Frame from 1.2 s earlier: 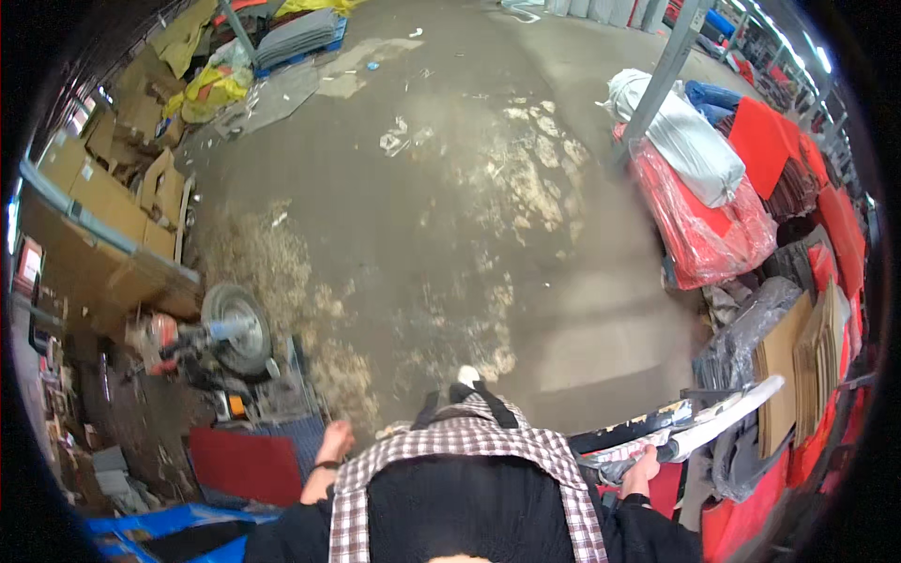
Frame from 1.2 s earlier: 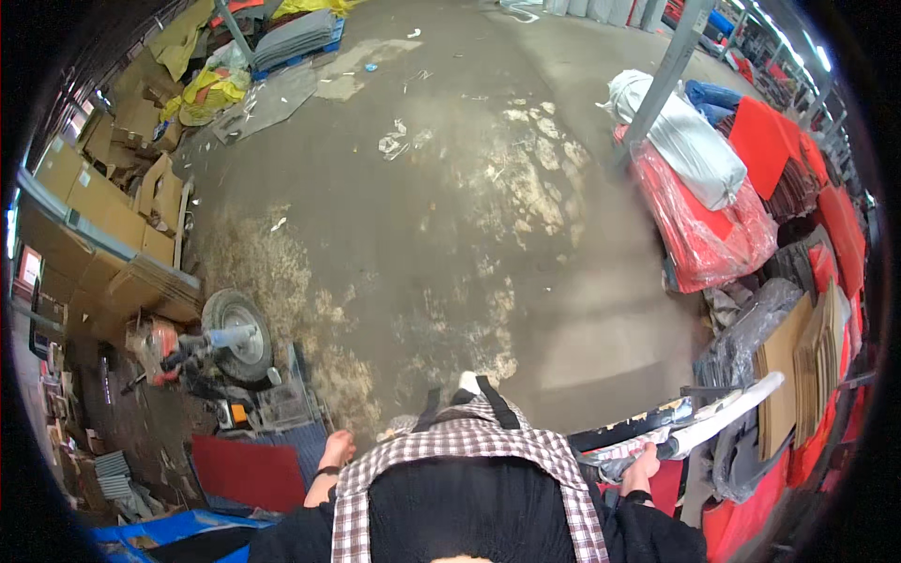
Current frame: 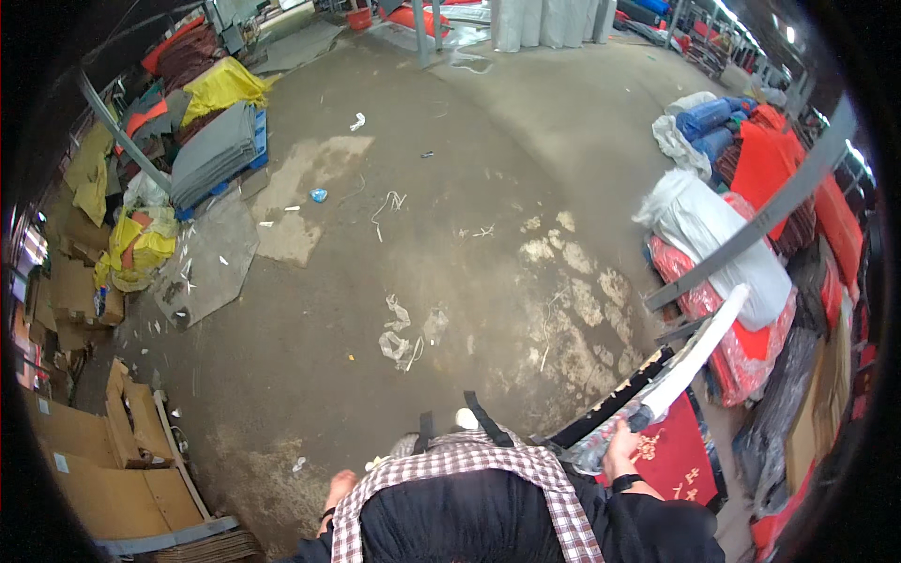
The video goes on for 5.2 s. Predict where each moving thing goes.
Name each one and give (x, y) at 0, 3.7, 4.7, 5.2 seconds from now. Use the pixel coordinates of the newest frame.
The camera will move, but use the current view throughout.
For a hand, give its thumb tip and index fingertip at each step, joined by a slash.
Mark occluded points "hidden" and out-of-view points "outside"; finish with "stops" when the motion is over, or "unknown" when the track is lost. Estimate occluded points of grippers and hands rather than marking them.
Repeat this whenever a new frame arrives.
black platform cart with red mat and white-wrapped handle: (662, 443) (462, 33) (388, 28) (357, 30)
left hand: (350, 469)/(352, 466) (364, 52)/(365, 54) (338, 52)/(340, 54) (338, 35)/(342, 34)
right hand: (620, 420)/(623, 418) (444, 34)/(447, 38) (348, 46)/(351, 50) (305, 53)/(308, 56)

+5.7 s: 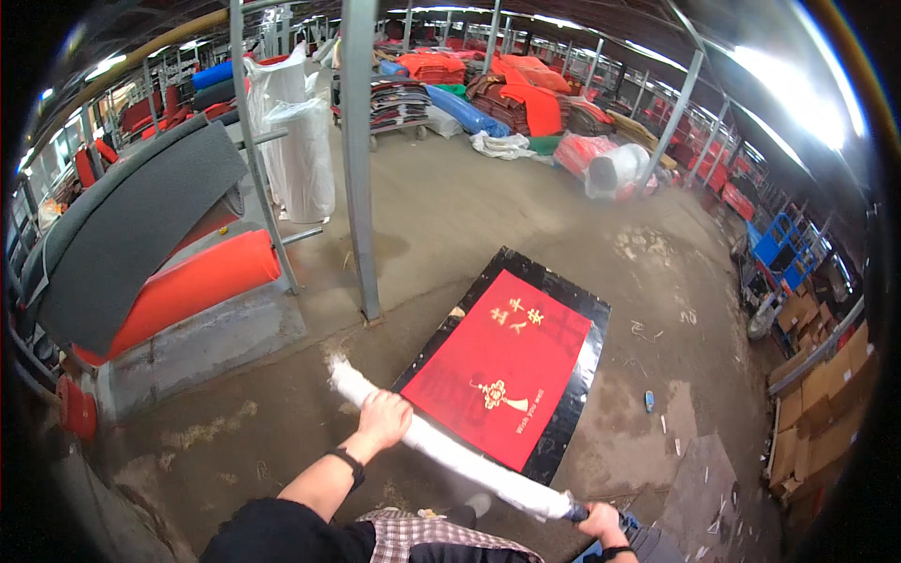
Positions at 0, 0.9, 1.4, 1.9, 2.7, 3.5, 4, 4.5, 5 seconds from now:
black platform cart with red mat and white-wrapped handle: (503, 363) (457, 470) (433, 507) (423, 514) (419, 505) (425, 498) (427, 498) (428, 498) (441, 498)
left hand: (407, 412)/(403, 411) (330, 500)/(324, 500) (304, 529)/(300, 528) (296, 529)/(294, 526) (292, 521)/(289, 520) (293, 514)/(290, 514) stops
right hand: (577, 523)/(582, 513) outside outside outside outside stops

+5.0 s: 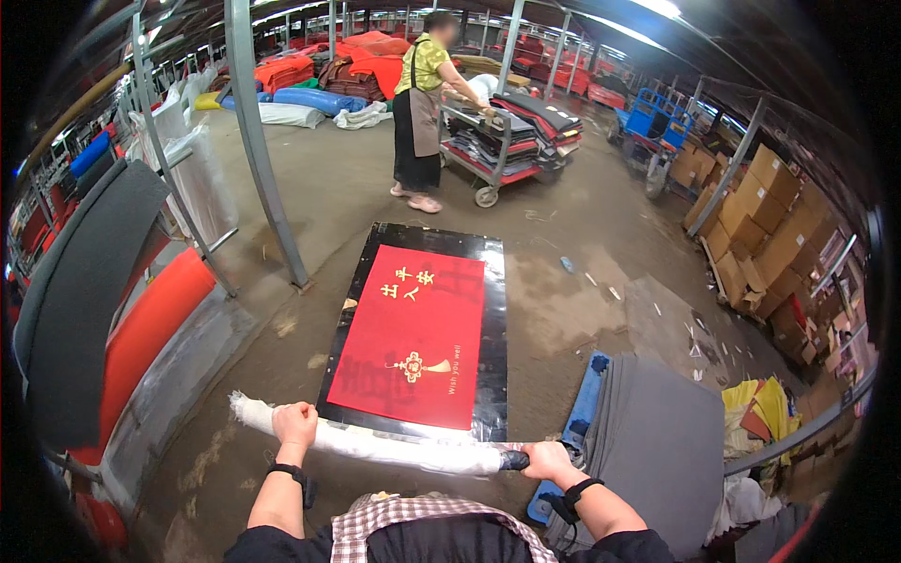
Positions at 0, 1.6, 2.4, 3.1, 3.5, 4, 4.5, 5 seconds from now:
left hand: (312, 408)/(308, 415) (319, 403)/(315, 409) (325, 394)/(321, 400) (321, 387)/(318, 394) stops
right hand: (528, 468)/(525, 455) (530, 460)/(524, 444) (524, 449)/(520, 436) (517, 443)/(511, 429) (516, 443)/(509, 428) (513, 442)/(510, 429) (510, 443)/(507, 430) (505, 442)/(507, 432)

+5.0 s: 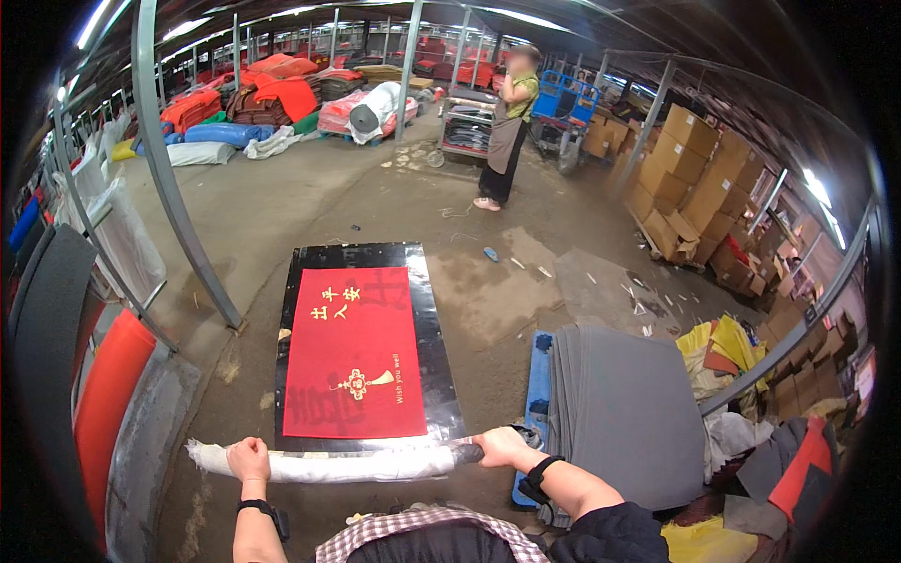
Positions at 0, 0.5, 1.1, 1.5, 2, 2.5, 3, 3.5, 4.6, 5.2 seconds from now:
black platform cart with red mat and white-wrapped handle: (353, 350) (352, 353) (351, 353) (352, 354) (352, 353) (343, 354) (336, 348) (313, 320) (319, 255) (322, 229)
left hand: (258, 442)/(257, 449) (259, 442)/(258, 449) (260, 442)/(260, 450) (261, 443)/(260, 451) (262, 443)/(262, 451) (264, 445)/(263, 453) (260, 432)/(259, 442) (250, 392)/(248, 398) (248, 304)/(245, 311) (265, 270)/(263, 276)
right hand: (481, 460)/(480, 447) (467, 452)/(471, 440) (467, 437)/(477, 438) (467, 438)/(479, 439) (468, 438)/(479, 439) (469, 439)/(478, 440) (465, 431)/(475, 432) (442, 402)/(454, 407) (401, 322)/(411, 332) (401, 285)/(410, 297)

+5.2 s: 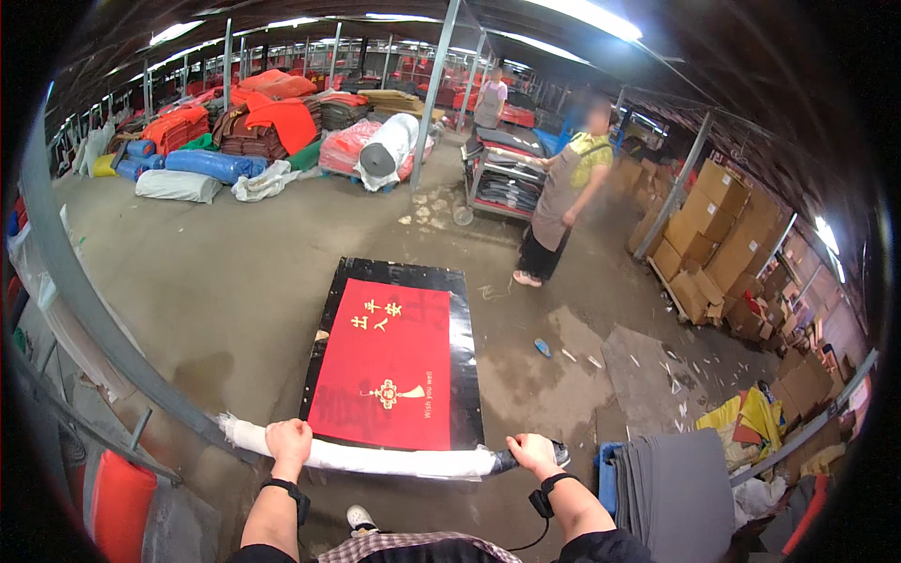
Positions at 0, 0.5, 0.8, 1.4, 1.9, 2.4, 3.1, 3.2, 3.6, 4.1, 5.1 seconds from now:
black platform cart with red mat and white-wrapped handle: (386, 360) (390, 324) (394, 313) (393, 294) (388, 289) (388, 288) (387, 293) (387, 294) (388, 296) (386, 303) (394, 310)
left hand: (305, 425)/(301, 430) (304, 380)/(300, 387) (301, 369)/(298, 375) (305, 340)/(300, 346) (308, 331)/(304, 337) (311, 332)/(307, 338) (316, 337)/(313, 342) (317, 338)/(313, 344) (319, 341)/(315, 348) (326, 349)/(322, 353) (330, 361)/(326, 366)
right hand: (510, 440)/(517, 446) (489, 404)/(496, 413) (477, 396)/(484, 406) (465, 372)/(471, 383) (462, 365)/(470, 376) (462, 365)/(468, 375) (464, 368)/(470, 377) (464, 368)/(470, 377) (463, 370)/(470, 378) (468, 375)/(474, 382) (462, 381)/(468, 389)

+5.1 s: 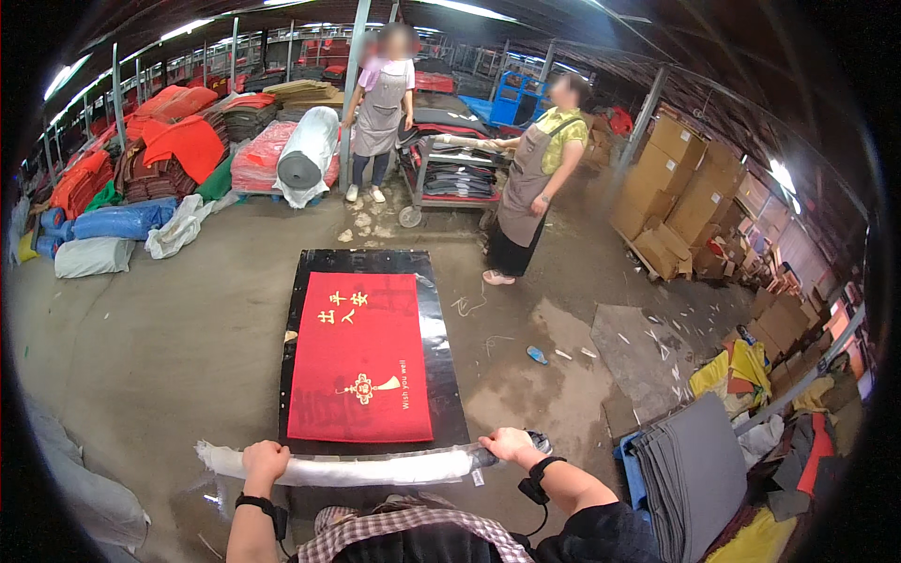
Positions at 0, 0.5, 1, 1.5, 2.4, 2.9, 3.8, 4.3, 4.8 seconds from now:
black platform cart with red mat and white-wrapped handle: (359, 353) (370, 359) (378, 364) (380, 365) stops
left hand: (283, 451)/(280, 455) (294, 458)/(290, 462) (299, 461)/(295, 465) (299, 458)/(296, 463) (303, 459)/(300, 465) stops

